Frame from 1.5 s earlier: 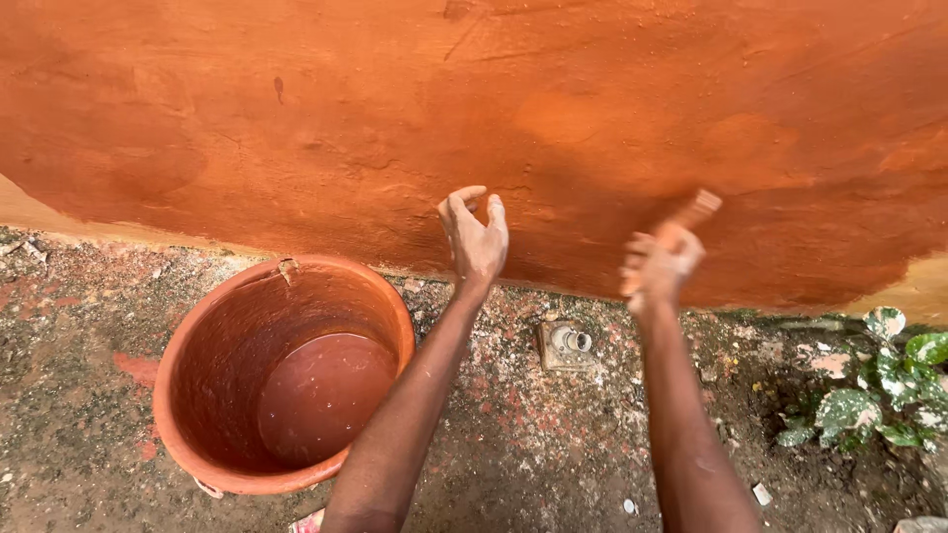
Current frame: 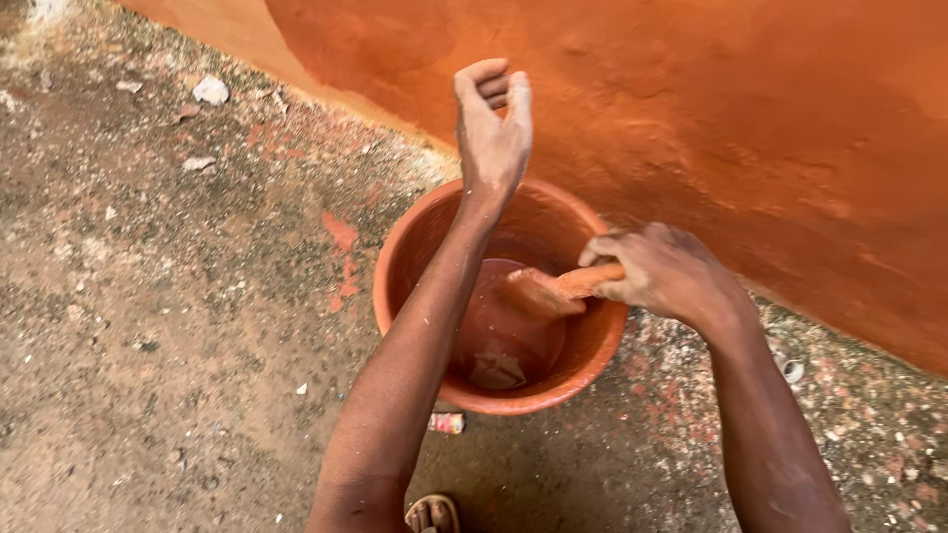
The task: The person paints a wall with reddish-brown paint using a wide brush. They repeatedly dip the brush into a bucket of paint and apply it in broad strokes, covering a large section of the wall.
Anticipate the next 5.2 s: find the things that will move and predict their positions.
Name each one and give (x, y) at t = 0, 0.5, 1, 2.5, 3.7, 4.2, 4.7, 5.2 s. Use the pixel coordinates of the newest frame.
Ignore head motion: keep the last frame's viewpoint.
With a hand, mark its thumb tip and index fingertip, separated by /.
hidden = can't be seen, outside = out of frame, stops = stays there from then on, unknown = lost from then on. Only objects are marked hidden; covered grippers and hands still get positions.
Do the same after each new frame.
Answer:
wide paint brush: (558, 289) (532, 307) (624, 279) (774, 247) (748, 270) (924, 169) (930, 42) (937, 29)
left hand: (518, 79)/(495, 65) (555, 99)/(534, 80) (683, 101)/(658, 79) (748, 83)/(720, 57) (827, 112)/(795, 84) outside/(918, 154) (932, 135)/(912, 75) (869, 152)/(862, 85)
right hand: (601, 294)/(591, 269) (546, 300)/(546, 282) (725, 210)/(710, 222) (943, 197)/(935, 214) (890, 205)/(869, 243) outside (914, 174)/outside (866, 191)/(925, 143)

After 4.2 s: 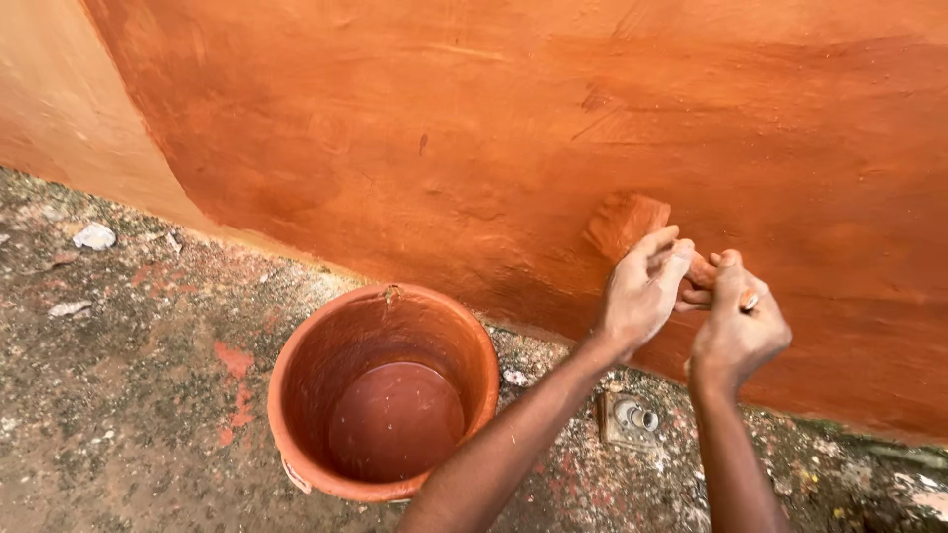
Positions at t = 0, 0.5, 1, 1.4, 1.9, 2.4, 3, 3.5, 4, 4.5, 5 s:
wide paint brush: (662, 244) (628, 171) (638, 161) (633, 167) (441, 156) (569, 168) (755, 203) outside (622, 176) outside (874, 257)
left hand: (685, 253)/(667, 234) (636, 226)/(621, 191) (629, 236)/(619, 193) (624, 232)/(606, 184) (450, 204)/(425, 179) (574, 223)/(552, 192) (717, 251)/(677, 197) (624, 211)/(619, 187) (634, 215)/(631, 190) (674, 247)/(670, 229) (821, 187)/(839, 144)
right hand: (732, 258)/(719, 258) (645, 249)/(669, 230) (624, 262)/(652, 229) (627, 266)/(625, 224) (505, 226)/(497, 208) (653, 248)/(631, 242) (775, 236)/(743, 235) outside (630, 221)/(640, 178) outside (924, 307)/(910, 255)

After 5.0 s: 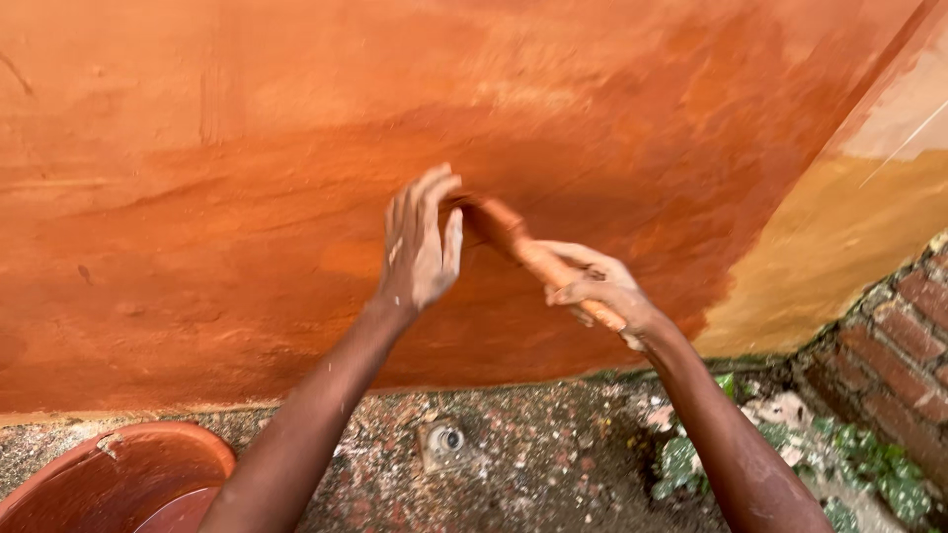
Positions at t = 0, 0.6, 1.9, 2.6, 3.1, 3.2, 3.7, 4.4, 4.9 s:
wide paint brush: (530, 252) (581, 223) (541, 201) (532, 172) (451, 180) (412, 177) (109, 208) (26, 195) (261, 162)
left hand: (457, 214)/(452, 178) (467, 163)/(483, 101) (368, 164)/(383, 101) (459, 272)/(426, 180) (445, 259)/(457, 213) (404, 247)/(425, 209) (173, 268)/(158, 235) (119, 262)/(96, 221) (241, 240)/(263, 202)
right hand: (566, 286)/(556, 240) (593, 274)/(589, 221) (533, 254)/(552, 200) (515, 216)/(538, 174) (444, 225)/(459, 194) (429, 231)/(440, 202) (401, 245)/(414, 202) (455, 205)/(470, 150) (456, 199)/(448, 115)

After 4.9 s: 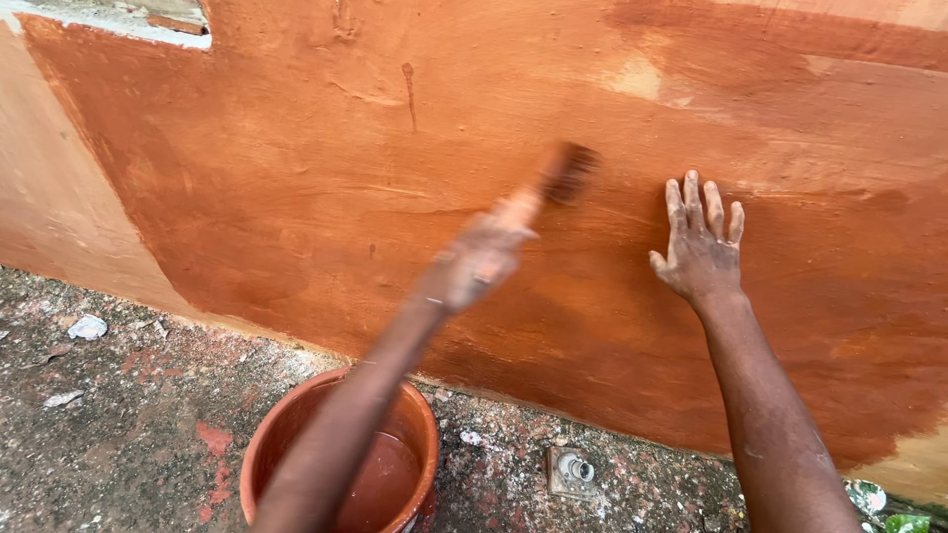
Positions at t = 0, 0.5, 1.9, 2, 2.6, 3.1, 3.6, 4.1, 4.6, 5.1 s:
wide paint brush: (533, 198) (594, 205) (436, 154) (485, 166) (642, 210) (818, 235) (832, 238) (718, 273) (671, 304) (737, 403)
left hand: (500, 252)/(523, 227) (562, 264)/(584, 243) (457, 209)/(462, 183) (488, 208)/(493, 179) (627, 250)/(625, 210) (559, 242)/(562, 210) (577, 215)/(595, 161) (558, 198)/(591, 149) (577, 233)/(588, 153) (617, 379)/(621, 371)
right hand: (652, 257)/(673, 186) (647, 264)/(674, 183) (561, 306)/(623, 214) (546, 317)/(605, 218) (641, 262)/(649, 223) (800, 247)/(806, 246) (817, 252)/(864, 235) (734, 276)/(765, 259) (658, 327)/(673, 315) (725, 412)/(749, 413)

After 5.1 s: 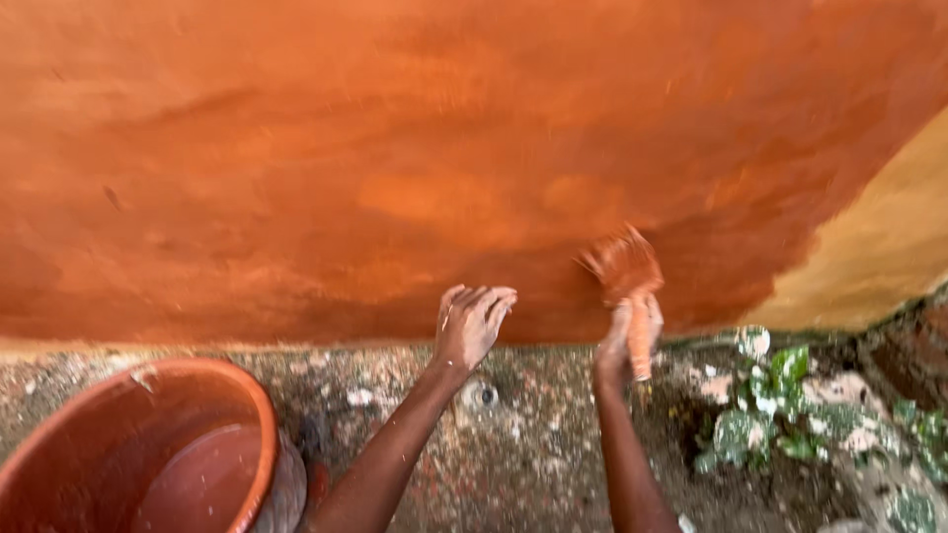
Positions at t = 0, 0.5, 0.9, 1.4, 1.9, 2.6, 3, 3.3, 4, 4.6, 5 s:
wide paint brush: (635, 292) (550, 300) (464, 308) (377, 306) (470, 295) (401, 319) (460, 290) (391, 340) (419, 339) (442, 313) (518, 271)
left hand: (506, 299)/(510, 289) (517, 334)/(517, 324) (487, 339)/(492, 341) (380, 325)/(383, 320) (462, 327)/(462, 307) (371, 322)/(391, 313) (344, 316)/(354, 301) (348, 315)/(357, 300) (369, 307)/(381, 297) (384, 306)/(394, 297) (370, 314)/(380, 301)
right hand: (624, 305)/(648, 299) (534, 312)/(548, 299) (465, 363)/(478, 301) (442, 372)/(473, 321) (471, 317)/(454, 329) (401, 331)/(404, 348) (439, 314)/(478, 298) (381, 355)/(402, 330) (419, 340)/(421, 322) (460, 346)/(455, 301) (471, 315)/(495, 273)

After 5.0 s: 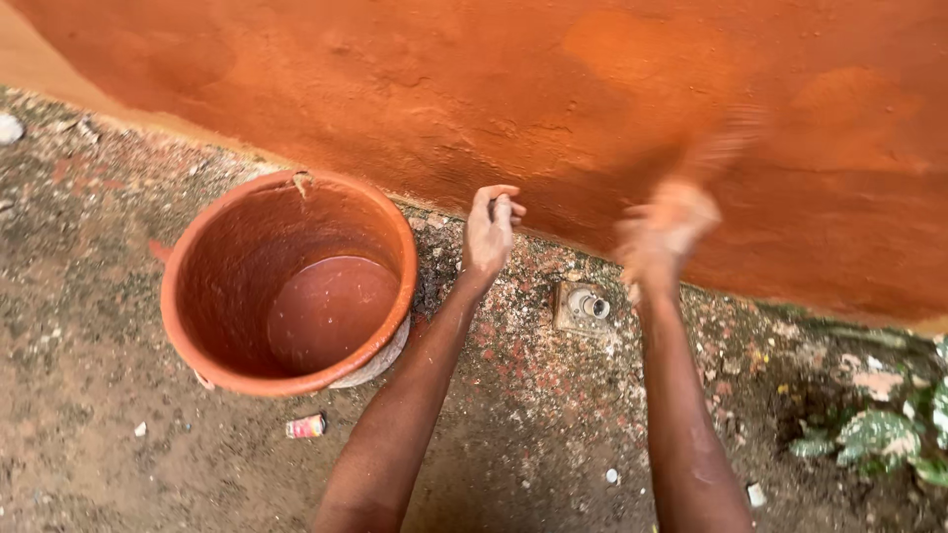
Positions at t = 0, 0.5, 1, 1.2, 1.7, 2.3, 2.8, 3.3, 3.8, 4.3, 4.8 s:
wide paint brush: (687, 185) (517, 211) (487, 252) (461, 315) (430, 330) (359, 339) (368, 355) (453, 377) (619, 489) (593, 396) (512, 403)
left hand: (501, 202)/(513, 192) (498, 136)/(496, 133) (350, 109)/(349, 132) (346, 109)/(362, 117) (358, 132)/(405, 151) (355, 126)/(382, 131) (363, 136)/(356, 153) (375, 164)/(377, 135) (380, 174)/(372, 153) (368, 161)/(373, 133) (352, 152)/(360, 128)
right hand: (617, 223)/(655, 185) (510, 249)/(510, 222) (517, 286)/(522, 244) (498, 349)/(508, 311) (440, 358)/(470, 375) (349, 363)/(397, 347) (365, 394)/(415, 364) (454, 410)/(477, 369) (611, 530)/(613, 501) (597, 457)/(571, 440) (548, 407)/(518, 445)

